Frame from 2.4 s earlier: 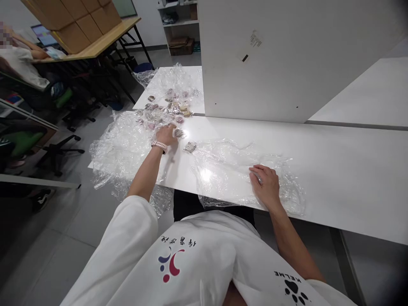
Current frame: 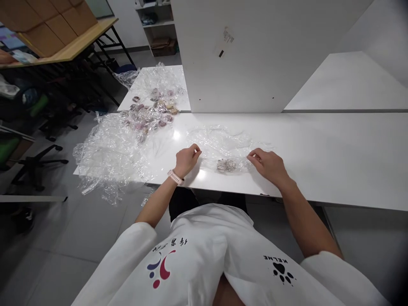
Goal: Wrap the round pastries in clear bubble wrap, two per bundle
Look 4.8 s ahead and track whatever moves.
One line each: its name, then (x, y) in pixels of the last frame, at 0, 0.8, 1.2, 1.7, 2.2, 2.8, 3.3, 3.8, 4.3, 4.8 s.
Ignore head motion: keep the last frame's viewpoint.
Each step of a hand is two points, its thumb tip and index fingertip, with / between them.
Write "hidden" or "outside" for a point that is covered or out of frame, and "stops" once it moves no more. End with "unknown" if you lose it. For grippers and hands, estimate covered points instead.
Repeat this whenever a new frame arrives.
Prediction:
clear bubble wrap sheet: (224, 151) (227, 160) (224, 162) (220, 161) (220, 159) (234, 168) (318, 98) (301, 103) stops
pair of round pastries: (226, 165) (225, 169) (221, 167) (218, 162) (213, 151) (233, 167) (318, 98) (302, 103) stops
clear bubble wrap sheet: hidden hidden hidden hidden hidden hidden hidden (145, 149) (224, 159) (218, 165)
left hand: (199, 152)/(198, 154) (222, 161)/(218, 157) (207, 171)/(216, 164) (203, 160)/(208, 154) (208, 151)/(212, 145) (227, 161)/(230, 164) (169, 136)/(167, 128) (174, 135)/(178, 132) (230, 201)/(240, 202) (220, 174)/(212, 161)
right hand: (249, 158)/(249, 160) (235, 163)/(231, 158) (230, 175)/(227, 166) (230, 157)/(230, 154) (228, 169)/(226, 164) (231, 175)/(229, 168) (332, 87)/(308, 90) (271, 128)/(263, 132) (262, 153)/(261, 149) (229, 172)/(223, 164)

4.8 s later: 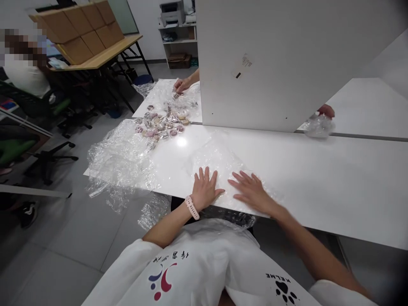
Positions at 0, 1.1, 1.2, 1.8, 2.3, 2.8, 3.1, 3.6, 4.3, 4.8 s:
clear bubble wrap sheet: (226, 178) (230, 178) (230, 178) (230, 178) (237, 179) (231, 169) (233, 170) (232, 179) (226, 177) (230, 180)
pair of purple round pastries: hidden (188, 134) (183, 129) (236, 178) (232, 187) (232, 187) (229, 183) (230, 188) (222, 182) (224, 179)
left hand: (229, 189)/(221, 175) (186, 136)/(188, 133) (184, 128)/(187, 126) (241, 208)/(247, 187) (211, 199)/(213, 199) (207, 178)/(209, 171) (219, 189)/(223, 177) (215, 181)/(219, 175) (211, 169)/(212, 169) (229, 179)/(219, 172)
right hand: (238, 188)/(232, 178) (224, 177)/(216, 168) (223, 177)/(215, 168) (260, 173)/(254, 164) (269, 220)/(261, 215) (255, 170)/(255, 164) (237, 190)/(231, 177) (237, 179)/(238, 180) (238, 176)/(242, 179) (238, 189)/(238, 184)

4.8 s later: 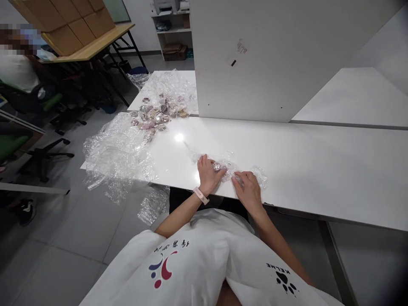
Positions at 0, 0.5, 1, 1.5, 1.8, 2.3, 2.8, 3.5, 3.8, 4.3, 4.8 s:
clear bubble wrap sheet: (226, 170) (244, 174) (332, 124) (317, 124) (317, 124) (317, 124) (317, 124) hidden hidden hidden hidden
pair of purple round pastries: (220, 168) (245, 174) (333, 122) (314, 124) (314, 124) (314, 124) (314, 124) hidden hidden hidden hidden
clear bubble wrap sheet: hidden hidden hidden hidden (185, 89) (231, 170) (250, 164) (240, 176) (230, 180) (246, 162) (245, 165)
pair of round pastries: hidden hidden hidden hidden hidden hidden hidden hidden hidden (168, 119) (170, 130)
left hand: (225, 169)/(215, 163) (236, 176)/(231, 169) (188, 138)/(190, 136) (191, 106)/(192, 101) (188, 112)/(190, 107) (246, 206)/(256, 214) (203, 155)/(204, 158) (214, 192)/(215, 182) (210, 150)/(209, 155) (175, 125)/(176, 119) (183, 136)/(173, 127)
right hand: (234, 178)/(234, 173) (242, 178)/(240, 166) (338, 126)/(330, 122) (314, 134)/(330, 131) (310, 134)/(318, 129) (240, 160)/(238, 158) (289, 155)/(297, 159) (275, 179)/(282, 167) (237, 182)/(237, 185) (241, 166)/(240, 157) (227, 175)/(223, 164)

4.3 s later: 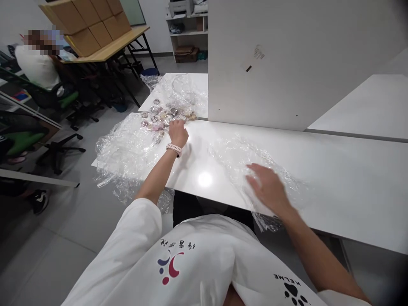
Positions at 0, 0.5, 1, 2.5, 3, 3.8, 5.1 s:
pair of round pastries: (178, 122) (178, 133) (179, 161) (174, 162) (180, 166) (240, 179) (240, 173)
left hand: (185, 129)/(185, 123) (191, 140)/(182, 130) (193, 169)/(190, 155) (190, 189)/(190, 171) (188, 177)/(183, 158) (241, 182)/(239, 174) (241, 177)/(239, 170)
right hand: (250, 176)/(250, 166) (234, 183)/(231, 171) (236, 197)/(228, 185) (241, 214)/(241, 198) (240, 210)/(235, 197) (238, 207)/(234, 200) (246, 169)/(244, 177)

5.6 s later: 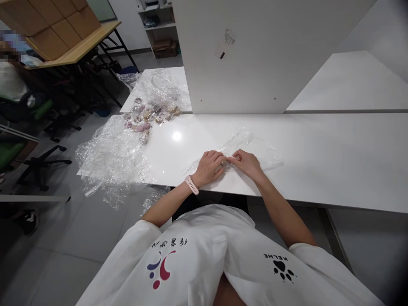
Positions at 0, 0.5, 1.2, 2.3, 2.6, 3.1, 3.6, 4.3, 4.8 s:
clear bubble wrap sheet: (237, 155) (231, 161) (229, 159) (282, 119) (299, 106) stops
pair of round pastries: (226, 162) (227, 161) (227, 156) (287, 123) (305, 113) (305, 113) (305, 113) (305, 113) hidden
long clear bubble wrap sheet: hidden hidden hidden (166, 81) (160, 74) (189, 130) (229, 172) (243, 170) (238, 161)
left hand: (223, 166)/(225, 160) (220, 154)/(218, 152) (224, 151)/(224, 147) (187, 107)/(185, 99) (164, 75)/(156, 63) (184, 164)/(181, 160) (197, 169)/(205, 170) (223, 175)/(221, 159) unknown
right hand: (228, 157)/(235, 161) (232, 161)/(235, 168) (231, 159)/(231, 169) unknown

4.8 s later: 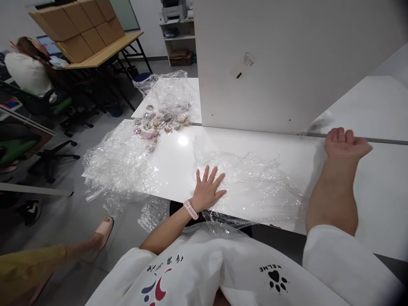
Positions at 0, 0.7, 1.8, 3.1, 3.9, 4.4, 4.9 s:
pair of yellowish round pastries: hidden (167, 124) (228, 182) (221, 187) (219, 181) (220, 182) (220, 176)

